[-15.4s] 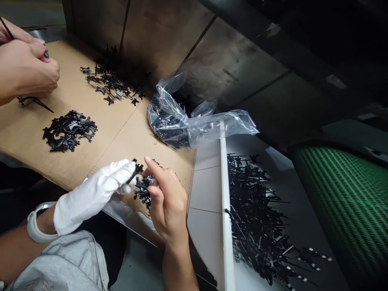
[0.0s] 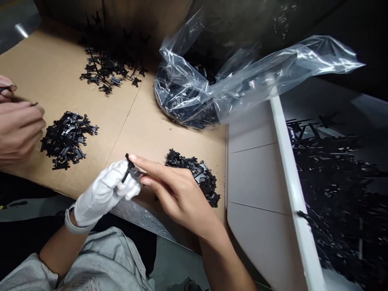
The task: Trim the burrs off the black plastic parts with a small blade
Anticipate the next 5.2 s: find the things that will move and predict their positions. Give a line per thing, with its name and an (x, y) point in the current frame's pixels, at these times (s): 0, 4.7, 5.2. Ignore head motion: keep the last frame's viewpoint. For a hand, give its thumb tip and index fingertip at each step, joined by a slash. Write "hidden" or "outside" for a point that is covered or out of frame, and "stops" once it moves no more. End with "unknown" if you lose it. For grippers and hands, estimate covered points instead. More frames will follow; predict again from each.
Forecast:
small blade with pale handle: (140, 174) (159, 188) (154, 187)
left hand: (134, 168)/(122, 188) (131, 183)/(134, 168) (132, 182)/(135, 163)
right hand: (140, 178)/(123, 158) (157, 193)/(146, 157) (161, 187)/(146, 191)

